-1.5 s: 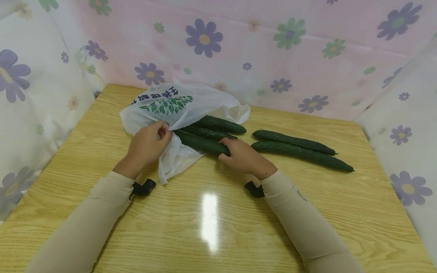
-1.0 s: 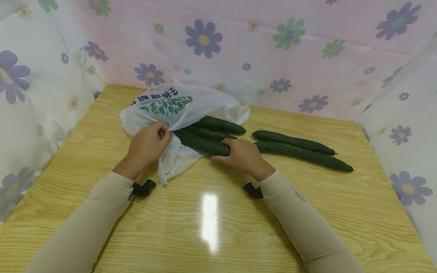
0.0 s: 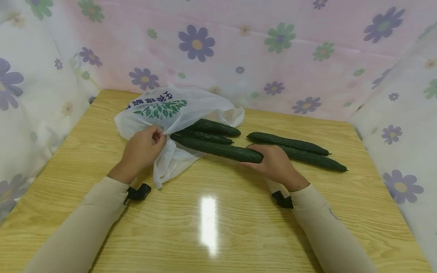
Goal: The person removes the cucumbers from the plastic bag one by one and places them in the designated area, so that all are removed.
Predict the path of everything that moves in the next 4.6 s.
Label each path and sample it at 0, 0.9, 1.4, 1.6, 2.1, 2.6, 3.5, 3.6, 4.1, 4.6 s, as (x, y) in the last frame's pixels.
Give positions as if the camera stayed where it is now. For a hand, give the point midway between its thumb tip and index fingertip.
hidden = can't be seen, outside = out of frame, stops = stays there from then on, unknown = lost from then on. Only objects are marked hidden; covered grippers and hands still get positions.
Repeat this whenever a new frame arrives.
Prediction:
dark green cucumber: (217, 149) (245, 157) (258, 161) (260, 161) (278, 164) (290, 163) stops
right hand: (248, 157) (274, 165) (284, 168) (288, 168) (304, 172) (315, 172) (320, 171) stops

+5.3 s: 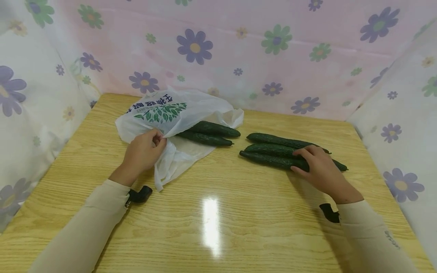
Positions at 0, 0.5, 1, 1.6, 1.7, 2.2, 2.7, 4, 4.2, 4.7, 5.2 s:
dark green cucumber: hidden hidden hidden hidden hidden hidden hidden (182, 132) (184, 132) (192, 134) (208, 140)
right hand: (298, 163) (277, 158) (255, 152) (228, 143) (225, 142) (207, 133) (202, 130) (199, 132) (201, 131) (217, 136) (238, 146)

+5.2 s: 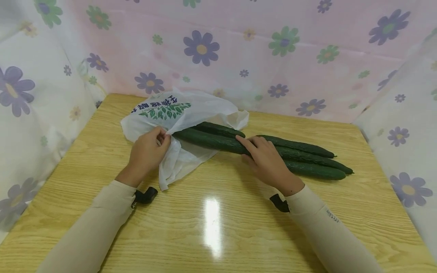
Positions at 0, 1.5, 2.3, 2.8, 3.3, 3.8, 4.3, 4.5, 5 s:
dark green cucumber: (214, 141) (283, 134) (290, 131) (289, 132) (290, 133) (291, 134) stops
right hand: (243, 148) (307, 139) (313, 135) (312, 136) (311, 137) (307, 134) (289, 136) (275, 140) (238, 142)

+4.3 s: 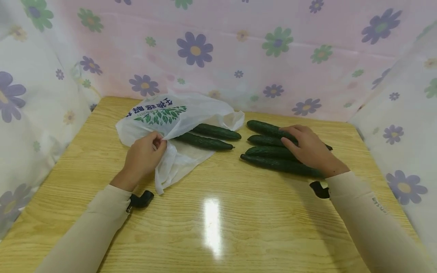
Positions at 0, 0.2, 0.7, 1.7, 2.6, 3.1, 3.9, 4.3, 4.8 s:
right hand: (285, 136) (271, 141) (234, 143) (209, 145) (213, 146) (211, 150) (214, 147) (214, 150) (209, 151)

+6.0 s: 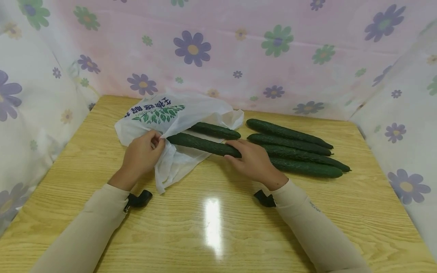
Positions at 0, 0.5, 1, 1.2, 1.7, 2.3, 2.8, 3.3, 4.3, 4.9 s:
dark green cucumber: (202, 144) (215, 147) (225, 152) (229, 155) (241, 163) (259, 170) (267, 173) (278, 175) (304, 182) (304, 181)
right hand: (229, 151) (243, 155) (254, 159) (258, 160) (268, 165) (283, 170) (290, 173) (298, 175) (327, 185) (329, 189)

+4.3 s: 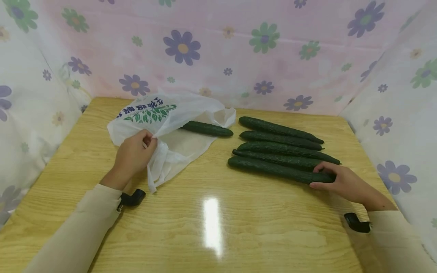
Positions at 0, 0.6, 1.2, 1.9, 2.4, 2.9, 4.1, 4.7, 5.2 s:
dark green cucumber: (201, 128) (201, 128) (201, 128) (201, 128) (201, 128) (193, 127) stops
right hand: (317, 179) (320, 183) (302, 178) (237, 160) (210, 141) (200, 130) (202, 132) (197, 130) (207, 132)

